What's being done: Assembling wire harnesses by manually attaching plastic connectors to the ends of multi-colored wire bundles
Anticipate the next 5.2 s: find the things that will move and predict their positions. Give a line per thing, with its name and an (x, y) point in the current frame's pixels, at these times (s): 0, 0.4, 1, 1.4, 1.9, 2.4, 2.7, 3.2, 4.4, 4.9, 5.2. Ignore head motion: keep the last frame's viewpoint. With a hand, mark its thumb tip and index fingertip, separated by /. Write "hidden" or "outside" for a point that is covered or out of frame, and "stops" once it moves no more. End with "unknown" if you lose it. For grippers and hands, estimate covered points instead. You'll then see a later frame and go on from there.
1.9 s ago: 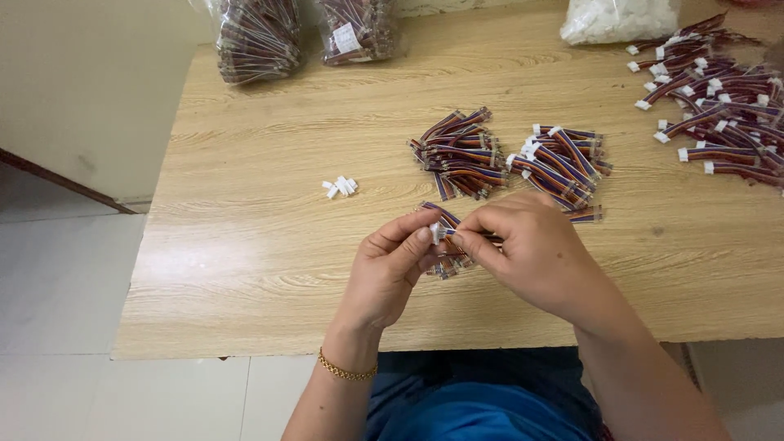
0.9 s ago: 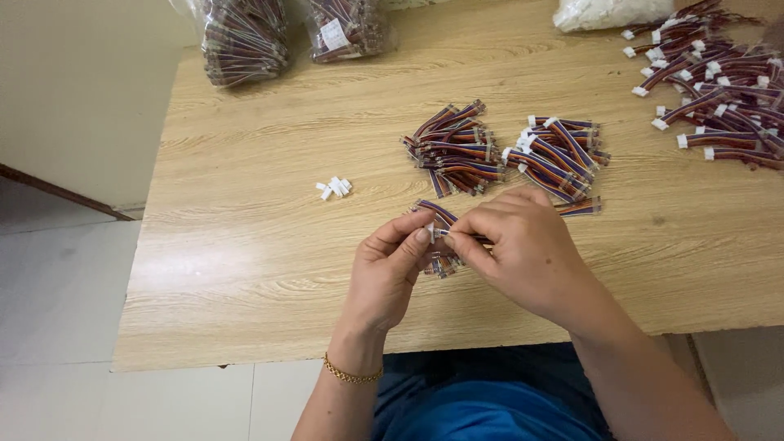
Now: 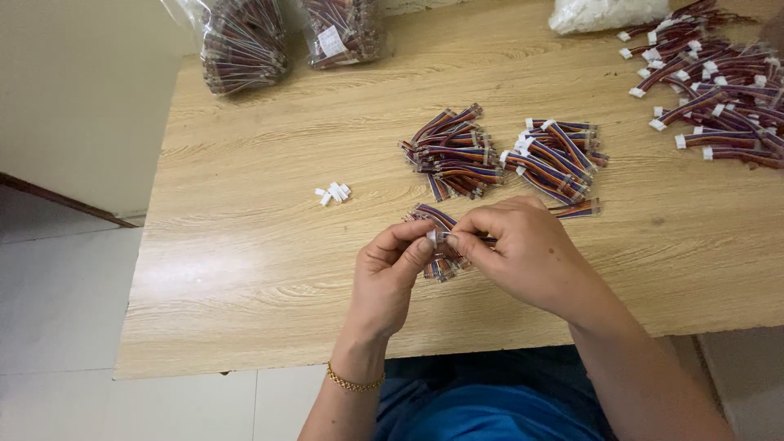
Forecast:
multi-colored ribbon wire: (478, 239) (479, 242) (475, 244) (451, 240) (453, 240) (451, 239) (450, 240) (454, 241) (469, 221) stops
white plastic connector: (431, 238) (433, 239) (431, 240) (434, 239) (437, 238) (436, 239) (436, 239) (442, 241) (420, 213) (417, 217) (422, 211)
left hand: (428, 241)/(428, 222) (431, 244)/(434, 227) (429, 245)/(433, 228) (429, 242)/(436, 228) (435, 241)/(439, 224) (435, 245)/(441, 231) (436, 243)/(442, 230) (438, 246)/(444, 234) (442, 240)/(444, 224) (440, 231)/(444, 236) (432, 230)/(438, 233)
right hand: (453, 234)/(460, 246) (454, 240)/(464, 250) (452, 239)/(458, 249) (452, 242)/(461, 250) (454, 243)/(466, 248) (455, 236)/(465, 246) (451, 238)/(459, 250) (453, 241)/(466, 254) (477, 218)/(476, 229) (474, 225)/(476, 234) (480, 222)/(482, 226)

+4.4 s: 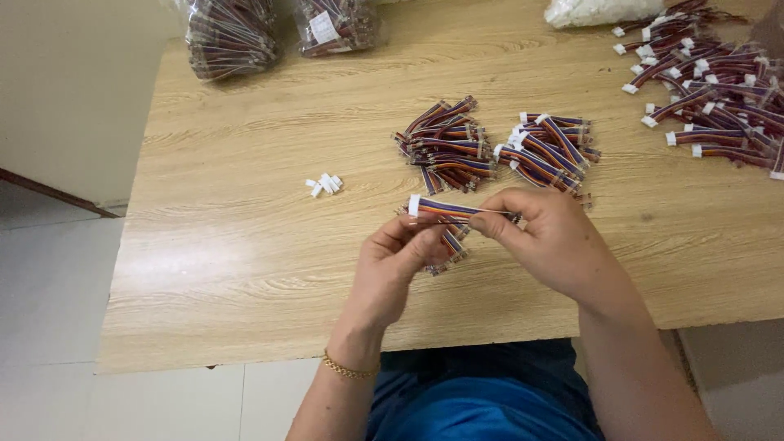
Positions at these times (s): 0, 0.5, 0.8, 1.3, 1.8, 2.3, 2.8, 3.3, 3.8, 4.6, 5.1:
multi-colored ribbon wire: (463, 214) (459, 217) (463, 214) (461, 219) (470, 224) (472, 236) (456, 232) (453, 229) (458, 230) stops
white plastic connector: (414, 206) (411, 210) (416, 204) (420, 208) (434, 212) (437, 226) (431, 227) (425, 226) (432, 231) (434, 234) (437, 235)
right hand: (471, 212)/(470, 223) (469, 219)/(470, 228) (475, 216)/(476, 220) (451, 227)/(448, 229) (451, 229)/(455, 240) (452, 241)/(460, 255) (454, 256)/(457, 254) (454, 250)/(458, 253) (458, 243)/(465, 249) stops

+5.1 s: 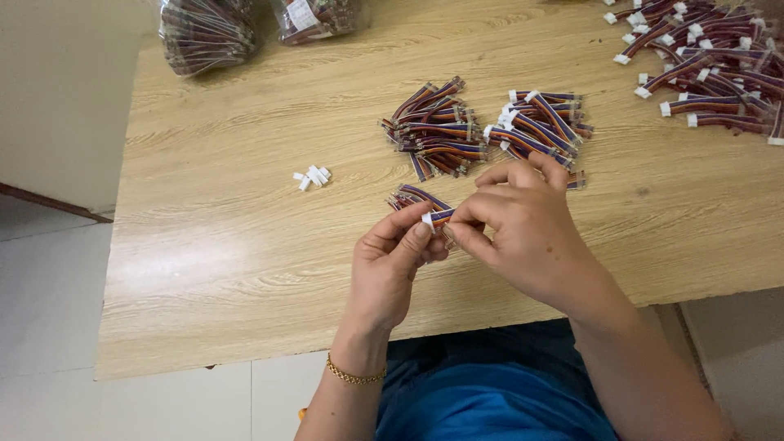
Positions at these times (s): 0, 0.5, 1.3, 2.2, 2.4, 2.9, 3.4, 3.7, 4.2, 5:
multi-colored ribbon wire: (450, 217) (445, 215) (443, 210) (572, 140) stops
white plastic connector: (428, 220) (426, 216) (412, 205) (556, 112) stops
multi-colored ribbon wire: hidden hidden hidden (433, 215) (431, 204) (445, 206) (445, 219) (447, 217) (454, 214) (432, 231)
left hand: (427, 230)/(428, 207) (427, 226)/(428, 203) (409, 211)/(411, 193) (392, 230)/(387, 207) (390, 225)/(385, 206) (430, 218)/(414, 180) (444, 233)/(453, 233) (448, 232)/(458, 233) (439, 227)/(450, 236) (420, 232)/(417, 236)
right hand: (450, 226)/(461, 232) (444, 226)/(453, 233) (452, 219)/(445, 211) (446, 250)/(461, 231) (460, 222)/(467, 216) (465, 215)/(465, 212) (464, 205)/(463, 209) (455, 209)/(456, 201) (467, 202)/(469, 193) (436, 238)/(437, 232)

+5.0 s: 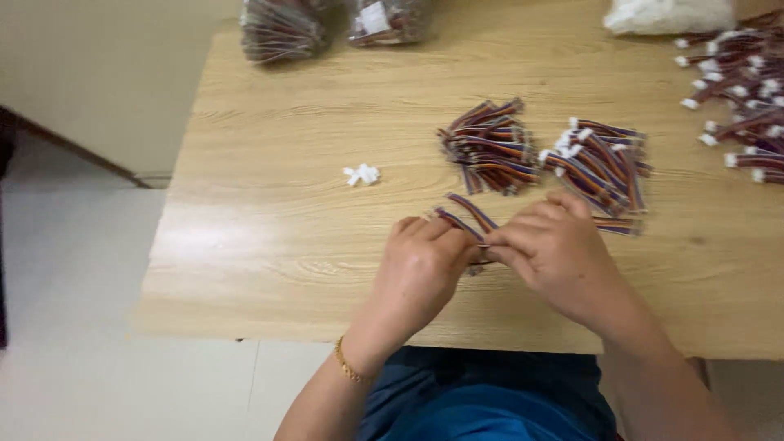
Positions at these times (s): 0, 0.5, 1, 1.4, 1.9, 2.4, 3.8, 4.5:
multi-colored ribbon wire: (485, 246) (488, 240) (502, 238) (520, 236) (523, 251) (521, 255) (531, 255) (530, 253)
white plastic connector: hidden hidden (354, 176) (374, 189) (465, 225) (471, 236) (479, 242) (477, 241)
left hand: (476, 245)/(471, 248) (450, 225)/(451, 227) (358, 180)/(349, 182) (377, 198)/(368, 192) (463, 229)/(466, 219) (462, 234)/(469, 218) (472, 242)/(481, 226) (470, 243)/(477, 227)
right hand: (487, 253)/(488, 248) (476, 245)/(480, 241) (487, 241)/(487, 241) (504, 231)/(499, 238) (504, 248)/(501, 256) (507, 253)/(505, 262) (508, 253)/(515, 260) (505, 247)/(511, 258)

